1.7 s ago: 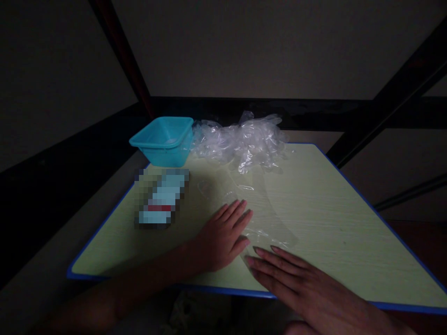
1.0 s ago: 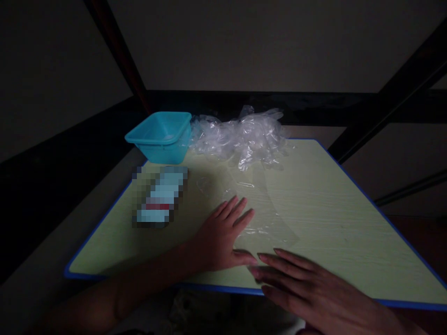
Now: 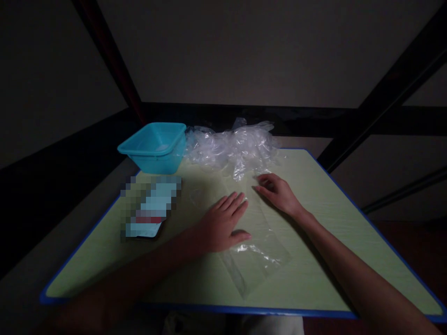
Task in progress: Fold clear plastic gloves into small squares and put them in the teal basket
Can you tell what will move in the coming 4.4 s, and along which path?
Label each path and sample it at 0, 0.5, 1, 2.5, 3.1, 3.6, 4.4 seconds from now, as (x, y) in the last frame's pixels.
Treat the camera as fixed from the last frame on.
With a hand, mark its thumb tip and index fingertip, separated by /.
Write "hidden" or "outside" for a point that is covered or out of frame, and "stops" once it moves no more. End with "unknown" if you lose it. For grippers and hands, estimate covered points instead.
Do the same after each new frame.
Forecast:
left hand: (250, 239)/(248, 205) (242, 230)/(242, 203) (240, 222)/(239, 200) (218, 205)/(228, 201) (227, 209)/(231, 199) (247, 262)/(244, 220) (235, 333)/(250, 259)
right hand: (256, 187)/(256, 182) (252, 192)/(253, 186) (250, 194)/(256, 192) (252, 197)/(247, 194) (250, 201)/(245, 199) (249, 203)/(245, 203) (248, 205)/(245, 206)

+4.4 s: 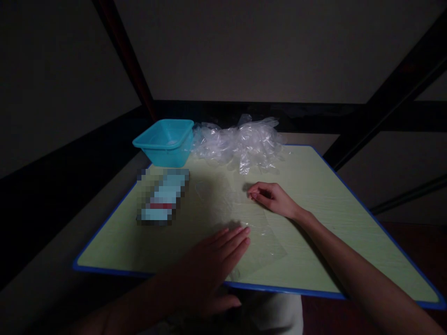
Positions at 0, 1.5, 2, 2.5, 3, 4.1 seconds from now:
clear plastic glove: (246, 223) (241, 236) (241, 229) (242, 230) (241, 233) (245, 239)
left hand: (236, 304)/(251, 243) (243, 296)/(253, 271) (232, 264)/(250, 252) (228, 257)/(243, 243) (241, 306)/(252, 278) (217, 257)/(227, 245)
right hand: (251, 196)/(248, 198) (231, 224)/(221, 230) (298, 248)/(264, 203) (266, 239)/(250, 220) (268, 244)/(251, 232) (270, 244)/(253, 230)

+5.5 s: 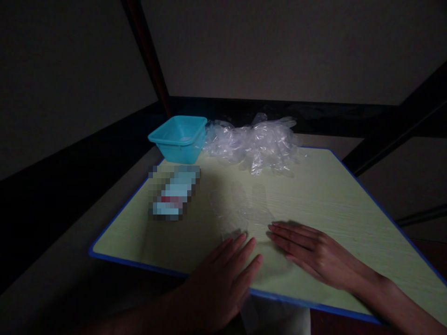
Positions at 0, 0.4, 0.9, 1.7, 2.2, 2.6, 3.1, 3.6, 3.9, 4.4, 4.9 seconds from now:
clear plastic glove: (256, 242) (257, 244) (255, 244) (259, 236) (249, 217) (250, 215) (247, 215) (245, 211) (244, 212) (241, 211) (239, 214)
left hand: (242, 283)/(261, 262) (229, 263)/(242, 243) (230, 264)/(241, 246) (230, 239)/(238, 247) (231, 225)/(232, 239) (231, 216)/(231, 224) (231, 215)/(227, 223) (229, 218)/(225, 220) (227, 225)/(222, 218) (227, 228)/(218, 216) (218, 234)/(211, 217)
right hand: (284, 254)/(266, 239) (286, 251)/(270, 235) (286, 246)/(269, 234) (279, 222)/(275, 234) (273, 210)/(275, 225) (264, 209)/(273, 219) (262, 206)/(269, 217) (259, 207)/(268, 213) (259, 208)/(263, 203) (264, 208)/(260, 200) (261, 209)/(257, 202)

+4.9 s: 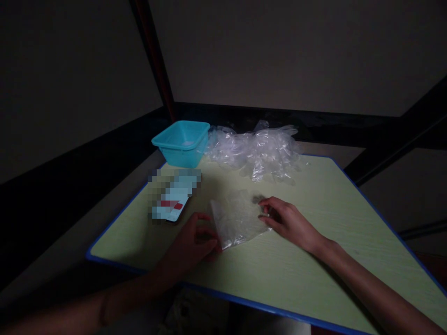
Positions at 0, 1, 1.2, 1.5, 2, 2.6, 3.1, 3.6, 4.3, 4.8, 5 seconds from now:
clear plastic glove: (239, 221) (240, 221) (241, 222) (241, 223) (238, 223) (244, 220) (242, 217) (243, 217) (253, 221) (267, 254) (258, 247)
left hand: (217, 241)/(210, 223) (249, 262)/(245, 220) (249, 264)/(254, 226) (250, 272)/(258, 235) (225, 263)/(226, 224) (222, 251)/(229, 217) (229, 243)/(231, 248) (225, 238)/(231, 239) (224, 225)/(231, 228) (231, 211)/(225, 215) (235, 202)/(229, 205)
right hand: (261, 216)/(258, 209) (255, 254)/(246, 214) (256, 255)/(247, 214) (255, 254)/(246, 214) (261, 262)/(254, 216) (269, 267)/(265, 230) (240, 242)/(243, 248) (244, 238)/(245, 247) (283, 235)/(275, 237) (304, 228)/(306, 241) (279, 215)/(285, 226)

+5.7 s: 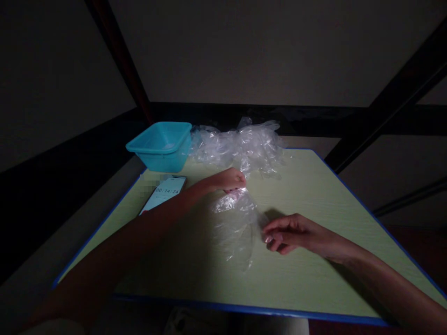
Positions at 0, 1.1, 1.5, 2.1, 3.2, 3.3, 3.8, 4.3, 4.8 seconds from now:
clear plastic glove: (237, 225) (240, 225) (242, 225) (240, 217) (241, 219) (241, 219) (244, 216) stops
left hand: (244, 188)/(244, 189) (217, 204)/(220, 190) (216, 202)/(220, 189) (212, 194)/(217, 188) (236, 227)/(231, 197) (235, 227)/(232, 196) (234, 218)/(239, 220) (239, 227)/(244, 228) (239, 226)/(245, 227)
right hand: (272, 238)/(263, 233) (249, 196)/(240, 195) (251, 200)/(241, 195) (255, 197)/(248, 192) (245, 218)/(240, 193) (247, 218)/(241, 192) (273, 227)/(274, 233) (270, 228)/(275, 235) (281, 234)/(270, 235)

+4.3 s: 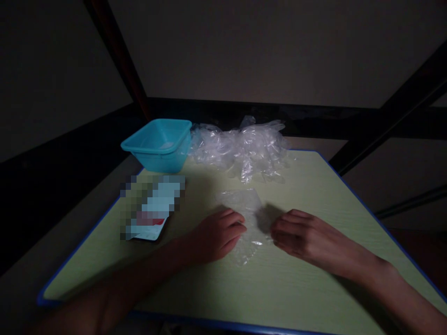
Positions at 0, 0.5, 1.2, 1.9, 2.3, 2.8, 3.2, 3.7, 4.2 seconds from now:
clear plastic glove: (247, 223) (247, 224) (245, 223) (247, 222) (247, 221) (245, 221) (245, 213) (249, 210) (244, 207)
left hand: (241, 234)/(246, 236) (241, 234)/(247, 235) (241, 235)/(247, 236) (243, 263)/(245, 227) (235, 247)/(239, 226) (225, 228)/(240, 223) (223, 226)/(233, 221) (223, 216)/(229, 209) (221, 210)/(226, 202)
right hand: (274, 237)/(278, 244) (286, 246)/(273, 245) (274, 233)/(256, 224) (276, 235)/(260, 226) (276, 233)/(262, 225) (274, 237)/(258, 226) (278, 232)/(261, 226) (271, 210)/(281, 225) (262, 200)/(269, 210)

